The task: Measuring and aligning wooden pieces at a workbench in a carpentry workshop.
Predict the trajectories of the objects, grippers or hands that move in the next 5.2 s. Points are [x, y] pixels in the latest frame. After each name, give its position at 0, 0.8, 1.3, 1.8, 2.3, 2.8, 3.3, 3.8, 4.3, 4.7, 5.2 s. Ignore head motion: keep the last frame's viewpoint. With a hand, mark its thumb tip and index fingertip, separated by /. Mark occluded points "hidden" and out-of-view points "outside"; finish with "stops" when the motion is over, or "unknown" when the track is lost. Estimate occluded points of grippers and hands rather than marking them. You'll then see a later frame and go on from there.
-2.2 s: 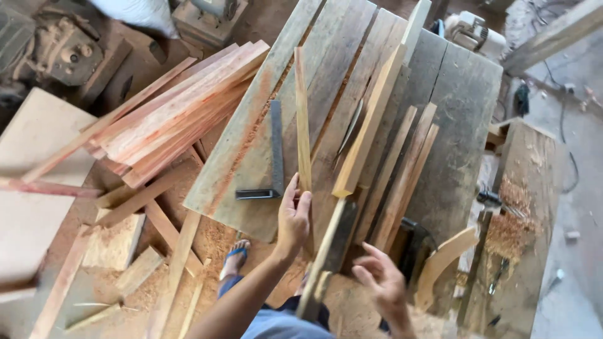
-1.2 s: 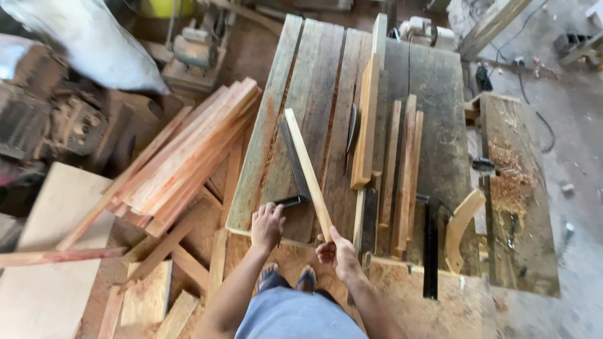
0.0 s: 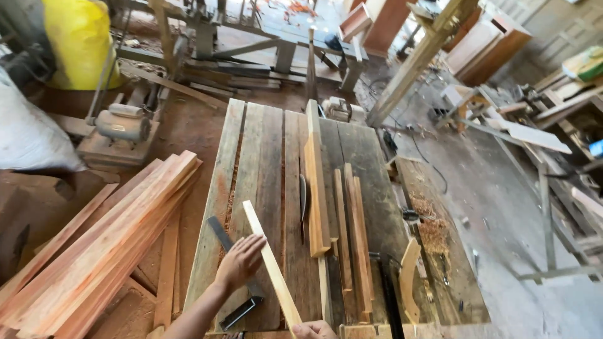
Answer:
long pale wooden strip: [272, 268] [247, 206] [292, 278] [304, 334] [315, 308] [313, 298] [314, 294] [312, 289] stops
left hand: [265, 261]/[269, 241] [268, 236]/[266, 231] [303, 299]/[302, 299] [296, 287]/[295, 286] [314, 282]/[310, 269] [312, 275]/[310, 265] [315, 271]/[310, 267] stops
right hand: [298, 326]/[302, 338] [288, 337]/[310, 307] outside outside outside outside outside outside outside outside outside

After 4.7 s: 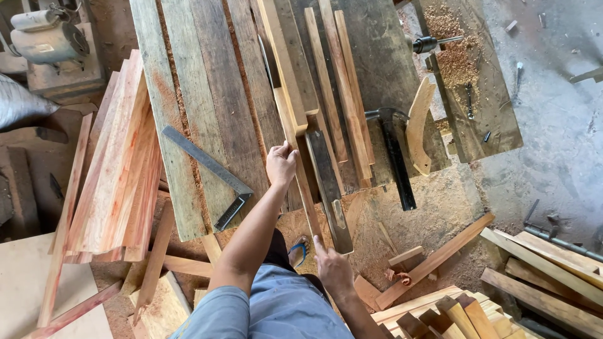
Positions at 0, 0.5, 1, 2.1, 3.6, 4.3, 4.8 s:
long pale wooden strip: [298, 168] [297, 165] [296, 161] [294, 154] [329, 233] [299, 103] [144, 154]
left hand: [297, 150]/[290, 146] [297, 148]/[290, 144] [297, 147]/[289, 140] [294, 140]/[287, 133] [294, 201]/[287, 188] [273, 220]/[267, 207] [162, 194]/[183, 189]
right hand: [315, 256]/[317, 236] [315, 254]/[318, 235] [314, 251]/[316, 232] [313, 243]/[314, 224] [363, 333]/[357, 308] [430, 176]/[439, 166] [305, 195]/[308, 197]

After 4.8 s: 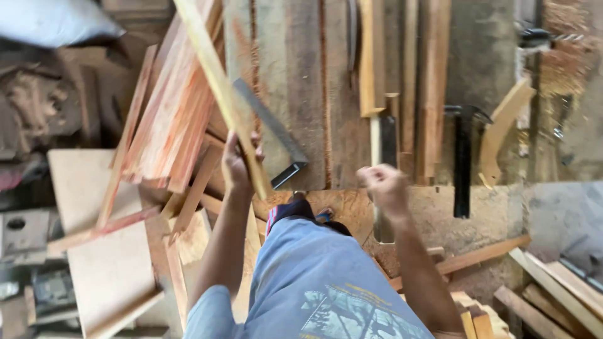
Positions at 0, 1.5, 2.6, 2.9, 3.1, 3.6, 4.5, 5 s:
long pale wooden strip: [221, 89] [212, 104] [220, 69] [223, 59] [179, 64] [257, 47] [354, 169] [357, 167]
metal try square with black handle: [276, 130] [156, 139] [152, 102] [159, 91] [235, 71] [265, 136] stops
left hand: [230, 133]/[248, 134] [203, 107]/[222, 116] [208, 66]/[233, 71] [212, 54]/[237, 63] [188, 67]/[201, 66] [221, 131]/[213, 128] [357, 158]/[352, 142] [358, 153]/[355, 144]
right hand: [364, 170]/[366, 174] [222, 145]/[222, 140] [218, 118]/[211, 104] [230, 116]/[228, 109] [273, 142]/[278, 136] [301, 199]/[330, 182] [346, 268]/[358, 243] [359, 261]/[358, 243]

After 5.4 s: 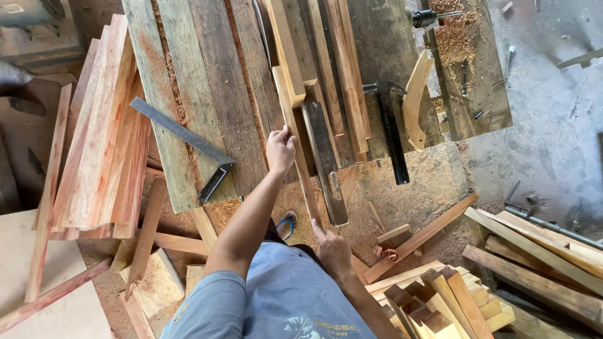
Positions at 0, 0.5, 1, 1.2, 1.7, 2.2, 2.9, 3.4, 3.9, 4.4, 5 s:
long pale wooden strip: [296, 147] [293, 137] [291, 125] [291, 122] [289, 119] [289, 117] [287, 110] [286, 104] [284, 101] [285, 96] [284, 94]
left hand: [294, 136]/[290, 130] [291, 127]/[286, 119] [288, 114]/[283, 106] [288, 110]/[282, 101] [295, 140]/[289, 126] [295, 136]/[286, 118] [292, 126]/[285, 108] [291, 121]/[281, 105] [291, 118]/[285, 111] stops
right hand: [319, 235]/[315, 219] [318, 224]/[315, 209] [314, 215]/[313, 199] [313, 212]/[312, 196] [312, 209]/[310, 193] [314, 205]/[309, 191] [312, 197]/[306, 181] [310, 191]/[306, 175] [308, 188]/[305, 170] [307, 188]/[305, 168] [306, 186]/[304, 163]

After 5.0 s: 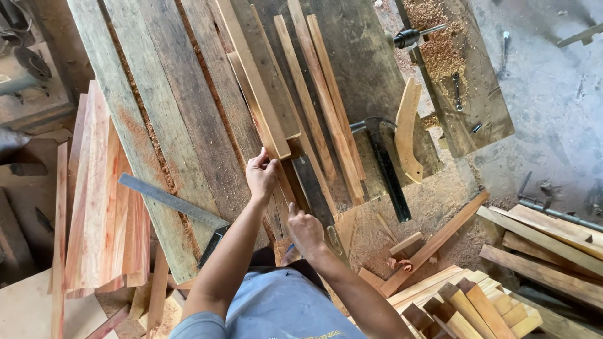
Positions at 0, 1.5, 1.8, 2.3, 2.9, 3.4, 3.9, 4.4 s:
long pale wooden strip: [263, 134] [278, 165] [283, 185] [300, 215] [313, 238] [317, 242] [312, 247] [308, 245]
metal try square with black handle: [184, 206] [184, 206] [184, 206] [184, 206] [177, 202] [188, 255] [201, 248] [201, 246]
left hand: [276, 159]/[267, 149] [291, 200]/[283, 188] [297, 223]/[289, 211] [296, 246]/[284, 233] [155, 193]/[138, 196] [204, 198]/[201, 182] [261, 222]/[268, 199] [263, 220]/[271, 199]
right hand: [297, 224]/[293, 202] [307, 255]/[309, 240] [314, 278]/[315, 264] [336, 315]/[336, 297] outside/[350, 333] [344, 333]/[356, 318] [340, 335]/[351, 310] [339, 338]/[349, 310]

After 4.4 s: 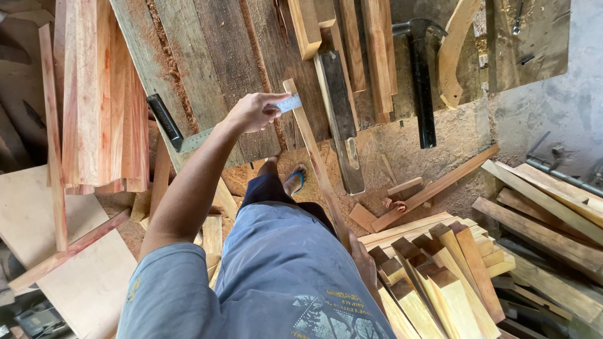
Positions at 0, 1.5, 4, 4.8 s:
long pale wooden strip: [318, 165] [256, 37] stops
metal try square with black handle: [209, 135] [186, 86] [208, 63] [208, 63]
black claw hammer: [422, 81] [422, 81] outside [434, 29]
left hand: [281, 115]/[292, 93] [138, 45]/[126, 36] unknown
right hand: [339, 252]/[352, 228] [386, 140]/[405, 128] outside [420, 85]/[427, 77]

